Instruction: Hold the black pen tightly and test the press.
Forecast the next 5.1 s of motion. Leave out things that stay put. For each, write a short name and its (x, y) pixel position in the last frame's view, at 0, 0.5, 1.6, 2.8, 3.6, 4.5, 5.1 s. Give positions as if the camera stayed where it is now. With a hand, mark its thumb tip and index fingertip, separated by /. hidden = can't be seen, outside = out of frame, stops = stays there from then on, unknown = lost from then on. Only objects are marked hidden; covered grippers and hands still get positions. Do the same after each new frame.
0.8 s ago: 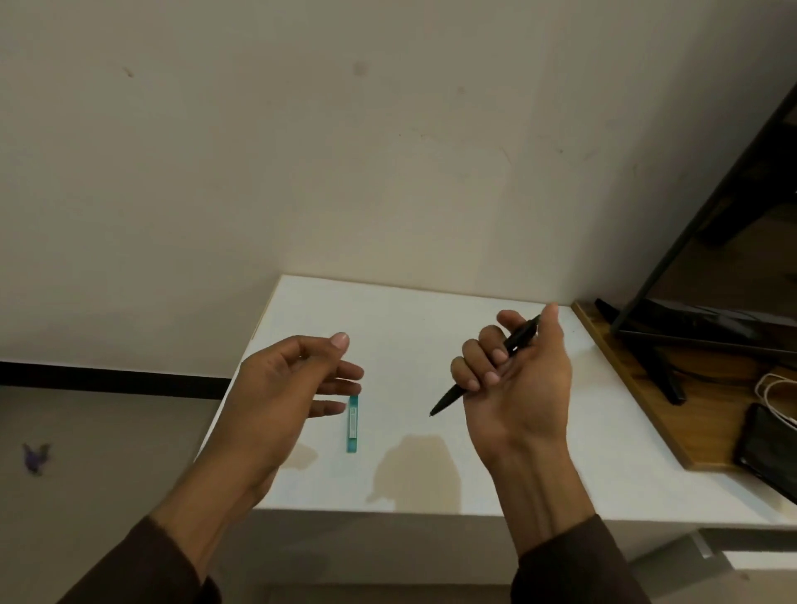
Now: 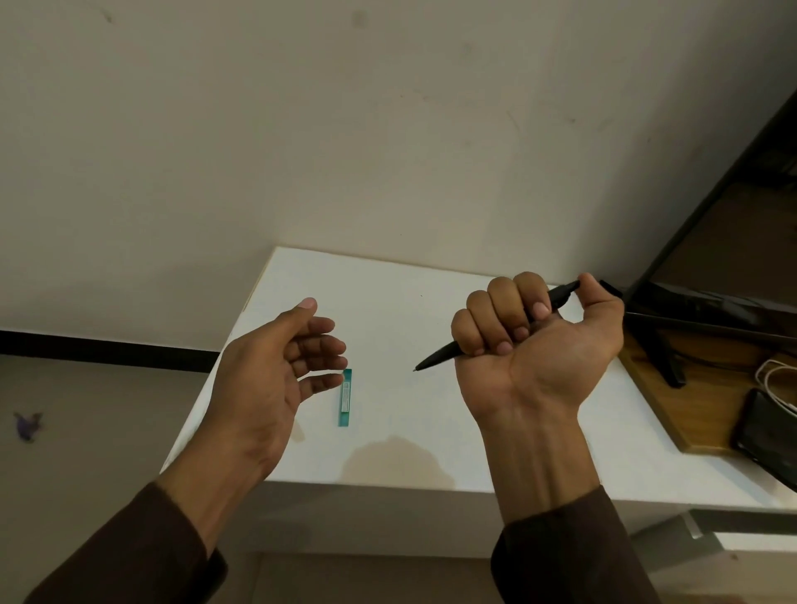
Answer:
black pen: (498, 325) (496, 327) (507, 325) (508, 326) (506, 328) (491, 329) (480, 331)
left hand: (309, 304)/(333, 328) (312, 307)/(336, 331) (313, 311)/(337, 333) (367, 385)/(386, 386) (388, 418)/(404, 409) (396, 419)/(415, 405) (364, 394)/(376, 390)
right hand: (570, 278)/(537, 322) (569, 276)/(537, 323) (586, 273)/(548, 321) (586, 274)/(551, 322) (584, 274)/(549, 323) (563, 273)/(531, 325) (507, 292)/(475, 274)

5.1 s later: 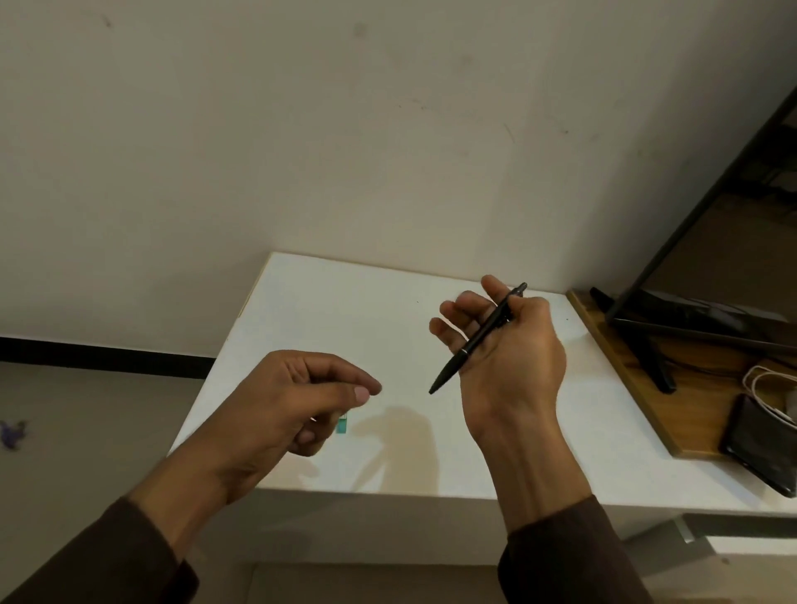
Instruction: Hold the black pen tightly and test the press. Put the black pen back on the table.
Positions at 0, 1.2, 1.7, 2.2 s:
black pen: (478, 338) (397, 411) stops
small teal lead case: (341, 423) (341, 423) (362, 405) (373, 405)
left hand: (364, 400)/(376, 396) (321, 404)/(319, 395) (352, 406)/(349, 374) (361, 404)/(353, 367)
right hand: (505, 299)/(474, 282) (388, 365)/(396, 381) (393, 404)/(401, 412) (393, 399)/(398, 418)

